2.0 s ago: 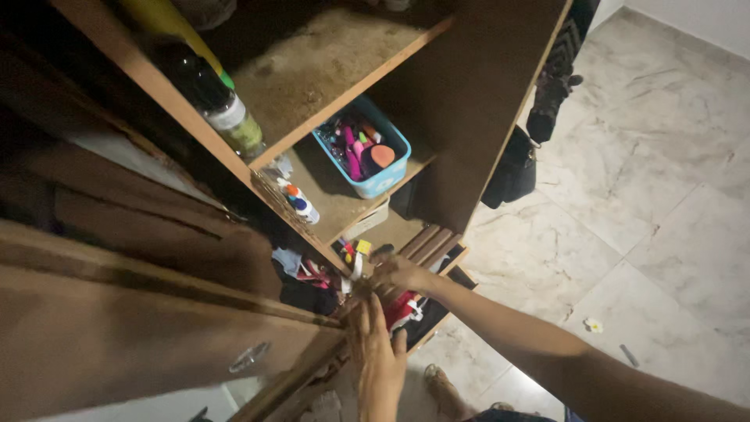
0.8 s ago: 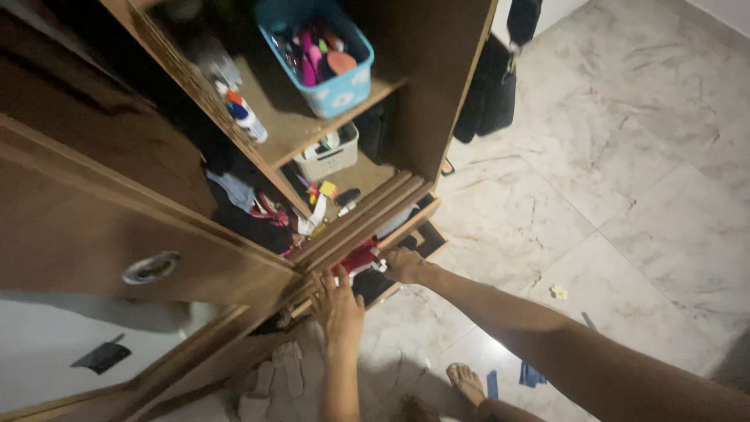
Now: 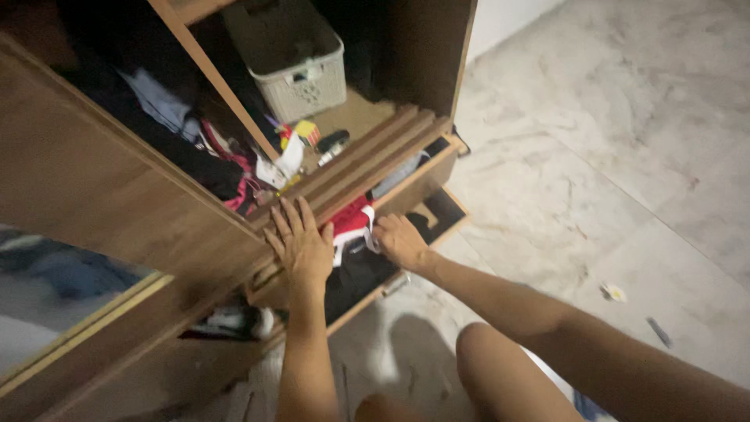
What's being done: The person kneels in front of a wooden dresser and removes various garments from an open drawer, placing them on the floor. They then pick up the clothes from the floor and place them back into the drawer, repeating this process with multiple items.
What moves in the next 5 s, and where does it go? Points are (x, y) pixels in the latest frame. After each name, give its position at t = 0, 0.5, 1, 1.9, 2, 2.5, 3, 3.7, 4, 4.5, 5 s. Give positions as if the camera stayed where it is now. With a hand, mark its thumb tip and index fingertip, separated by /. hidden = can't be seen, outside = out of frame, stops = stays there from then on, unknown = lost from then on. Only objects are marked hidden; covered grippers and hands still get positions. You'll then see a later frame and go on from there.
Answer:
wide wooden drawer: (369, 211) (357, 211) (374, 247) (382, 280) stops
bundle of red, black and grey clothes: (349, 218) (349, 218) (349, 218) (347, 269) (346, 272) (356, 280) (375, 294) (503, 371) (554, 356) outside outside
red garment with white straps: (354, 238) (354, 238) (354, 238) (354, 238) (354, 238) (354, 238) (354, 238) (354, 238) (354, 238) (354, 238) (396, 307)
left hand: (331, 224)/(297, 196) (324, 216)/(289, 191) (327, 216)/(292, 194) (382, 315)/(331, 274) (381, 316)/(332, 276) (369, 322)/(334, 289) (370, 319)/(332, 296) (419, 335)/(413, 296) (388, 302)/(368, 263) (384, 298)/(360, 260) (382, 292)/(385, 284)
right hand: (381, 245)/(377, 239) (365, 241)/(360, 238) (416, 309)/(410, 302) (384, 306)/(357, 243) (385, 305)/(359, 246) (387, 274)/(382, 221) (387, 259)/(394, 224) (518, 319)/(512, 272) (555, 314)/(563, 285) (504, 312)/(507, 306) (395, 302)/(364, 254)

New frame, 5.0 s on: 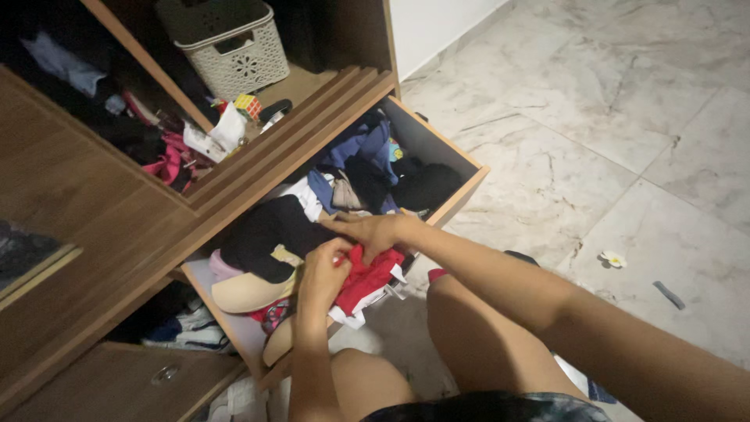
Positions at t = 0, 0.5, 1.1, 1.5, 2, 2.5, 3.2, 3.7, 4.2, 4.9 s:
red garment with white straps: (366, 275) (366, 236) (518, 231) (473, 289) stops
beige bra pad: (247, 292) (257, 264) (244, 290) (310, 252) (393, 231) (508, 250) (464, 265) stops
yellow patterned clothes: (287, 259) (287, 259) (287, 259) (287, 259) (287, 259) (287, 259) (283, 271) (286, 271) (303, 243) (368, 205)
blue bra: (363, 148) (363, 148) (363, 148) (363, 148) (363, 148) (363, 148) (363, 148) (363, 148) (372, 176) (408, 217)
left hand: (345, 258)/(347, 249) (269, 265)/(259, 247) (271, 299)/(264, 276) (295, 262)/(298, 246) (324, 268)/(310, 243) (333, 316)/(320, 267) (326, 305)/(302, 272) (325, 305)/(298, 278) (326, 272)/(298, 247) (400, 246)/(359, 190)
right hand: (363, 269)/(322, 223) (412, 191)/(416, 174) (551, 230)/(559, 215) (502, 273)/(511, 274) (398, 237)/(411, 226) (514, 245)/(518, 240) (376, 241)/(344, 196) (370, 206)/(352, 193) (367, 204)/(350, 191) (371, 236)/(356, 181)

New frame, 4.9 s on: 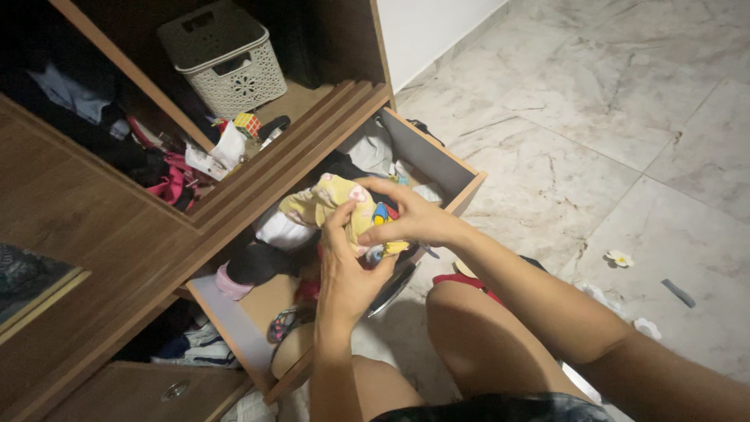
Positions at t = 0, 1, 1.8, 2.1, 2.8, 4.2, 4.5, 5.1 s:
beige bra pad: (293, 349) (293, 349) (293, 349) (293, 349) hidden hidden (282, 348) (281, 320)
yellow patterned clothes: (346, 213) (526, 323) (526, 341) stops
blue bra: (393, 223) (489, 233) (546, 261) stops
red lace underwear: (309, 288) (309, 288) (360, 256) (345, 270) (251, 238) (403, 279) stops
black underwear: hidden (312, 243) (312, 243) (304, 249) (348, 169) hidden hidden hidden
dark multicoloured patterned underwear: (286, 325) (286, 325) (286, 325) (286, 325) (286, 325) (286, 325) (286, 325) (287, 286)
left hand: (394, 252)/(349, 198) (343, 274)/(316, 242) (365, 274)/(336, 249) (362, 279)/(348, 266) (273, 249)/(254, 232) (325, 322)/(310, 284) (305, 336)/(299, 287) (285, 296)/(277, 274)
right hand: (364, 243)/(348, 189) (531, 333)/(511, 304) (348, 231)/(340, 222) (335, 256)/(312, 231) (379, 192)/(376, 172) (387, 250)/(378, 252) (363, 284)/(334, 275) (367, 269)/(344, 258)

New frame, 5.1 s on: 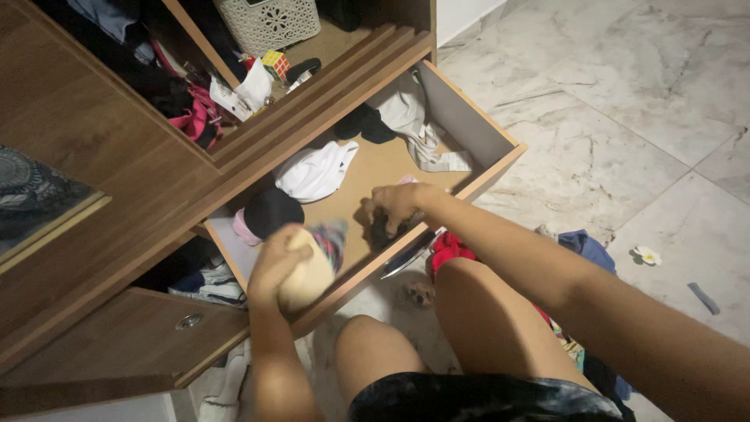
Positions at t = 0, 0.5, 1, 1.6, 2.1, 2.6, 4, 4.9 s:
beige bra pad: (305, 272) (313, 236) (365, 235) (463, 250) hidden hidden hidden hidden
dark multicoloured patterned underwear: (329, 239) (315, 182) (394, 172) (510, 259) (515, 286) hidden hidden hidden
small black patterned garment: (382, 225) (376, 214) (411, 234) (530, 291) hidden hidden hidden hidden
white garment: (315, 171) (315, 171) (315, 171) (315, 171) (315, 171) (310, 166) (544, 318) (544, 318)
pink and white packet: (411, 195) (411, 195) (411, 195) (411, 195) (411, 195) (411, 195) (411, 195) (392, 202)
left hand: (310, 250)/(304, 227) (308, 216)/(292, 191) (376, 218)/(333, 159) (297, 218)/(275, 203) (319, 215)/(327, 205) (322, 206)/(323, 191) (283, 216)/(249, 199) (346, 235)/(346, 226)
right hand: (393, 234)/(370, 220) (393, 215)/(357, 168) (414, 217)/(391, 176) (520, 283)/(511, 261) (497, 268)/(487, 260) (369, 238)/(356, 227) (487, 229)/(476, 216) (395, 204)/(392, 187)

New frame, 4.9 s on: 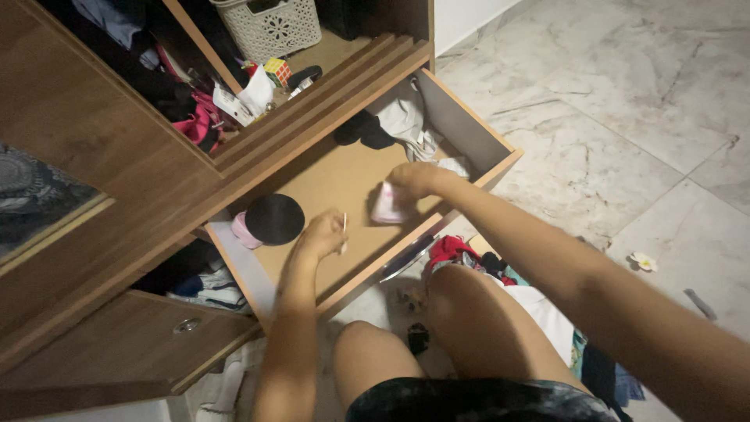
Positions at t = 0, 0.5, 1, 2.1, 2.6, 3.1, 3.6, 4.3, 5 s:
pink and white packet: (391, 203) (382, 208) (514, 233) (481, 235) stops
cotton swab: (343, 232) (353, 214) hidden hidden hidden hidden hidden hidden hidden
light grey bra: (407, 124) (407, 124) (407, 124) (404, 123) (403, 198) (487, 275) (494, 277) (511, 272) hidden
black and pink bra pads: (271, 220) (271, 220) (271, 220) (271, 220) (271, 220) (271, 220) (271, 220) (275, 216) (312, 202)
black sock: (363, 130) (363, 130) (363, 130) (363, 130) (363, 130) (363, 130) (363, 130) (363, 130) (350, 175)
left hand: (345, 235)/(346, 226) (370, 207)/(374, 193) (376, 246)/(370, 233) (367, 243)/(362, 240) (399, 233)/(335, 188) (424, 265)/(428, 241) (483, 285)/(468, 262) (280, 211)/(242, 205) (321, 215)/(305, 191)
right hand: (395, 206)/(392, 188) (390, 207)/(380, 194) (519, 235)/(523, 218) (398, 176)/(409, 175) (437, 195)/(442, 183) (553, 204)/(538, 225) (508, 283)/(491, 248) (434, 207)/(433, 210) (346, 183)/(356, 180)

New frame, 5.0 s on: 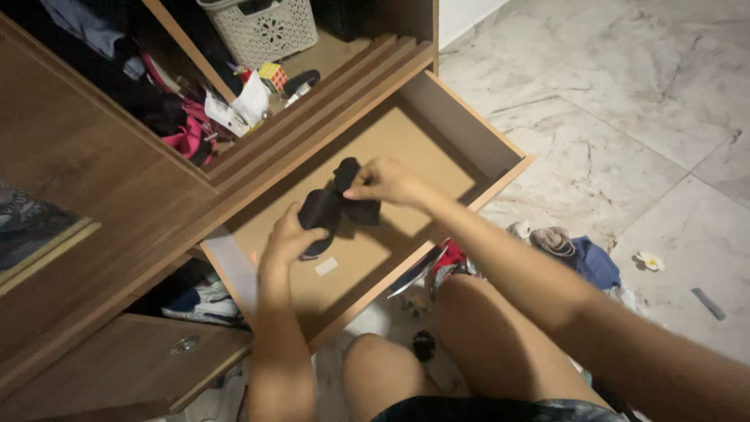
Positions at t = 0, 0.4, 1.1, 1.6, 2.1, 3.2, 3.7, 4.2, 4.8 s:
wide wooden drawer: (366, 216) (366, 216) (366, 216) (371, 229) (348, 196) (330, 175) stops
black and pink bra pads: (316, 220) (403, 206) (577, 335) hidden hidden hidden hidden hidden hidden
black sock: (356, 193) (425, 218) hidden hidden hidden hidden hidden hidden hidden
large black garment: hidden hidden hidden hidden (380, 264) (393, 243) (575, 282) (566, 280) (566, 280)
black garment: hidden hidden hidden hidden hidden (312, 260) (323, 258) (362, 228) (377, 238)
left hand: (325, 232)/(308, 207) (424, 256)/(378, 189) (335, 291)/(329, 263) (376, 302)/(358, 286) (310, 245)/(293, 227) (281, 204)/(259, 169) (345, 268)/(314, 246) (363, 229)/(347, 215) (348, 267)/(323, 242)
right hand: (351, 198)/(360, 193) (405, 221)/(399, 184) (493, 302)/(480, 289) (432, 261)/(425, 275) (388, 204)/(388, 215) (440, 237)/(428, 215) (575, 237)/(568, 222) (425, 262)/(415, 229) (421, 235)/(403, 213)

